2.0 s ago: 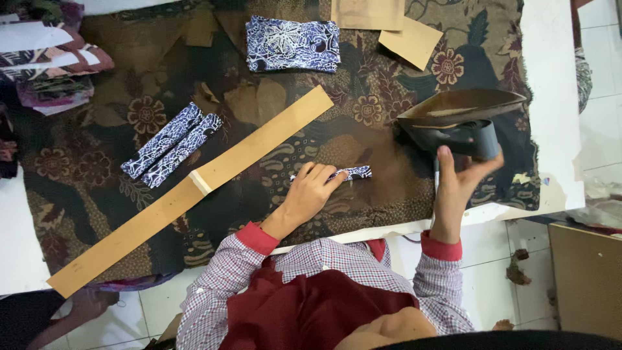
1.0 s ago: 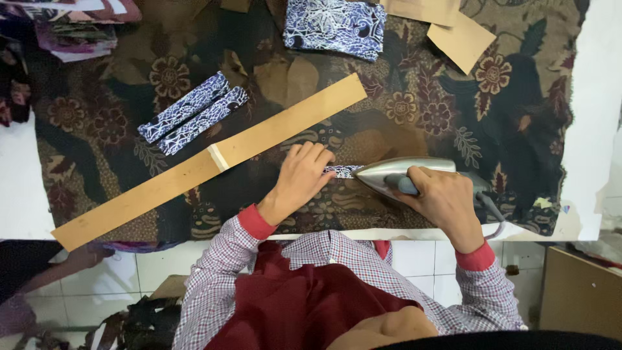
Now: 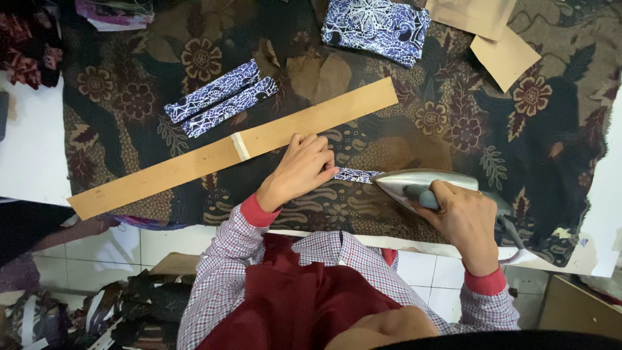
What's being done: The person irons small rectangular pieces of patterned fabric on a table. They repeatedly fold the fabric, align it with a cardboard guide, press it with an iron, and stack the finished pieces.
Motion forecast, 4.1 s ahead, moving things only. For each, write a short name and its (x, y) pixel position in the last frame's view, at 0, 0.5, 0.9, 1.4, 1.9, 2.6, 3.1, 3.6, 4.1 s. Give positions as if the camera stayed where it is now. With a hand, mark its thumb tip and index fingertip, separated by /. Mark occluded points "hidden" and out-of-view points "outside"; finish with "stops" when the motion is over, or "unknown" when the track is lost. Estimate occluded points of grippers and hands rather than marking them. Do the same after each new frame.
grey electric iron: (432, 192) (414, 192) (385, 182) (394, 179) (451, 188) (538, 140) stops
folded blue patterned fabric strip: (362, 176) (351, 175) (330, 171) (332, 174) (375, 175) (373, 176) (346, 163) (351, 182) (358, 185)
left hand: (337, 172)/(326, 169) (335, 173)/(325, 168) (330, 157)/(329, 150) (333, 160)/(329, 152) (345, 168)/(350, 158) (343, 175)/(342, 170) (308, 176)/(312, 168) (325, 196)/(321, 191) (338, 201)/(339, 184)
right hand: (413, 202)/(437, 201) (390, 200)/(415, 196) (359, 194)/(385, 188) (370, 189)/(391, 180) (439, 181)/(461, 176) (424, 184)/(435, 161) (387, 165)/(382, 161) (396, 188)/(389, 181) (392, 187)/(396, 175)

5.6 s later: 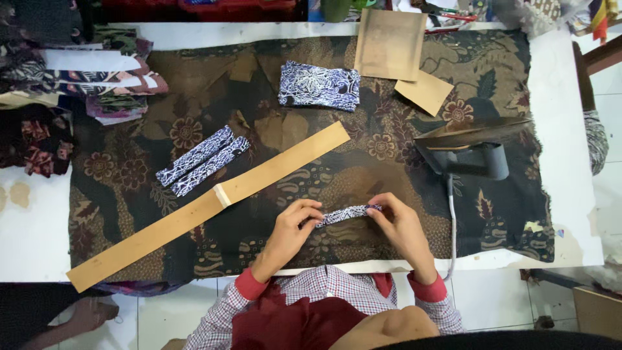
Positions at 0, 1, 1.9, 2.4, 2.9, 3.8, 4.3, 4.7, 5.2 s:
grey electric iron: (468, 148) (468, 148) (467, 155) (412, 229) (405, 230) (386, 230) (390, 218) (452, 166) (409, 205)
folded blue patterned fabric strip: (346, 214) (359, 218) (354, 216) (350, 221) (343, 224) (332, 224) (338, 224) (344, 224) (342, 232)
left hand: (316, 222)/(318, 217) (343, 223)/(344, 217) (343, 219)/(341, 215) (343, 222)/(342, 215) (326, 225)/(318, 222) (317, 222)/(310, 220) (319, 222)/(313, 218) (321, 233)/(319, 227) (316, 245)/(319, 238)
right hand: (369, 212)/(373, 204) (376, 222)/(376, 214) (465, 174)/(479, 167) (398, 236)/(424, 229) (388, 240)/(409, 234) (370, 243)/(387, 235) (371, 219)/(388, 214) (461, 178)/(465, 171) (398, 211)/(422, 208)

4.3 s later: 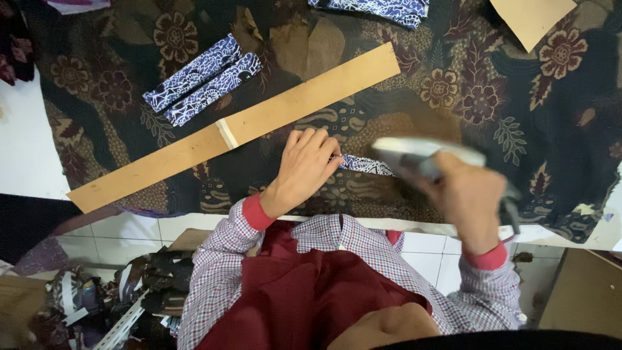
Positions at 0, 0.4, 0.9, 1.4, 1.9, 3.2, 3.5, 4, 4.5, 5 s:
grey electric iron: (432, 165) (547, 102) (465, 159) (415, 203) (367, 189) (559, 120) stops
left hand: (341, 160)/(334, 155) (342, 174)/(340, 168) (334, 183)/(339, 177) (336, 187)/(337, 180) (301, 167)/(295, 162) (332, 179)/(334, 175) (338, 178)/(339, 171) (343, 169)/(343, 164) (342, 159)/(343, 153) (343, 157)/(341, 154)
right hand: (408, 169)/(432, 165) (557, 130)/(567, 117) (448, 169)/(483, 169) (397, 213)/(422, 211) (349, 198)/(370, 192) (388, 197)/(392, 188) (377, 188)/(379, 178) (401, 177)/(406, 172) (406, 172)/(415, 175) (406, 171)/(417, 175)

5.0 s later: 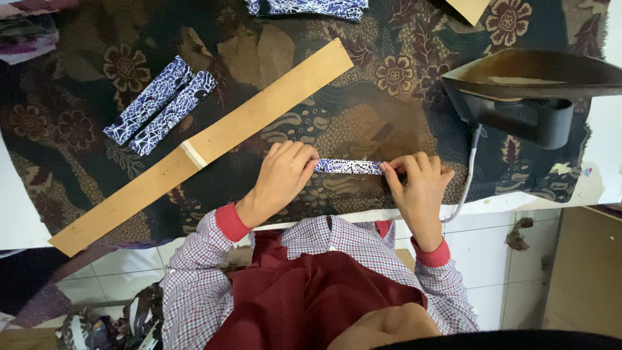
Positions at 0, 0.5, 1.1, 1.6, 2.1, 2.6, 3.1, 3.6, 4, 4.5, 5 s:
grey electric iron: (520, 93) (520, 93) (436, 170) (430, 173) (404, 174) (388, 174) (384, 174) (366, 172) (370, 171) (368, 171) (356, 171)
folded blue patterned fabric strip: (349, 167) (348, 167) (345, 171) (344, 172) (334, 171) (324, 170) (317, 167) (306, 164) (306, 164) (306, 164) (297, 161)
left hand: (316, 162)/(313, 159) (316, 164)/(315, 161) (317, 166)/(315, 165) (316, 167)/(314, 165) (315, 167)/(313, 165) (312, 167)/(310, 157) (305, 167)/(305, 156) (296, 164)/(297, 148) (294, 166)/(296, 147) (294, 162)/(292, 140) (292, 160)/(292, 140)
right hand: (382, 166)/(393, 168) (482, 147)/(541, 138) (422, 194)/(448, 176) (409, 195)/(435, 185) (387, 197)/(414, 192) (367, 195)/(396, 189) (359, 196)/(390, 192) (346, 194)/(372, 186) (349, 196)/(376, 188) (355, 199)/(373, 187) (335, 192)/(361, 184)

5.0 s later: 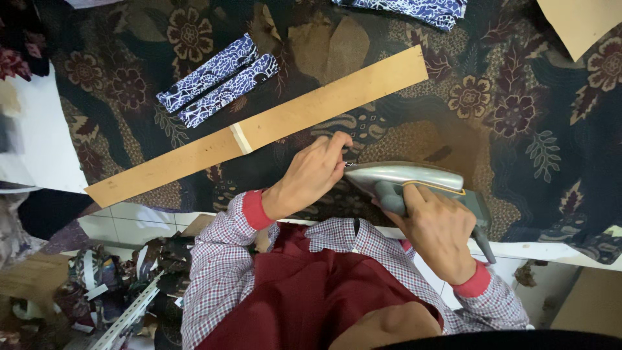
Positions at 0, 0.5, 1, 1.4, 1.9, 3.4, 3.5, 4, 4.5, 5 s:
grey electric iron: (410, 190) (403, 191) (441, 199) (584, 149) outside outside outside outside (426, 173) (443, 157)
folded blue patterned fabric strip: (347, 165) (359, 179) (372, 194) (397, 190) (398, 201) (391, 189) (391, 186) (388, 180) (346, 173) (369, 188)
left hand: (341, 162)/(347, 142) (323, 172)/(331, 161) (347, 183)/(353, 174) (359, 179)/(363, 169) (355, 191)/(357, 188) (346, 189)/(353, 170) (349, 195)/(360, 172) (345, 192)/(349, 176) (327, 182)/(319, 179) (340, 181)/(342, 176)
right hand: (381, 206)/(413, 205) (372, 206)/(406, 204) (406, 202)/(449, 217) (590, 183)/(606, 181) (495, 191)/(522, 183) (561, 194)/outside (577, 185)/outside (614, 170)/outside (388, 193)/(424, 190) (427, 175)/(455, 168)

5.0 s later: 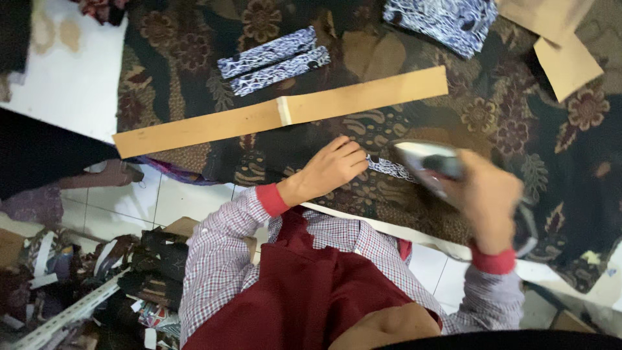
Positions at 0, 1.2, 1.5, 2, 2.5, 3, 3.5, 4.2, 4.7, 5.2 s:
grey electric iron: (439, 170) (559, 149) stops
folded blue patterned fabric strip: (389, 168) (307, 110) (257, 83) (289, 87) stops
blue patterned fabric rectangle: (439, 19) (439, 19) (439, 19) (439, 19) (439, 19) (439, 19) (443, 2) outside (453, 1) (459, 3)
left hand: (357, 170)/(360, 165) (278, 113)/(278, 106) (229, 86)/(222, 77) (270, 77)/(257, 39) (306, 61)/(312, 21) (377, 55)/(386, 30) (432, 25)/(429, 23) (442, 4)/(443, 2) (438, 10)/(439, 14) (442, 27)/(438, 14)
right hand: (433, 169)/(456, 164) (366, 92)/(362, 78) (307, 48)/(313, 27) (383, 113)/(394, 93) (421, 185)/(430, 171) (431, 203)/(440, 192) (432, 209)/(438, 197) (417, 209)/(423, 197) (420, 209)/(426, 199) (425, 213)/(430, 202)

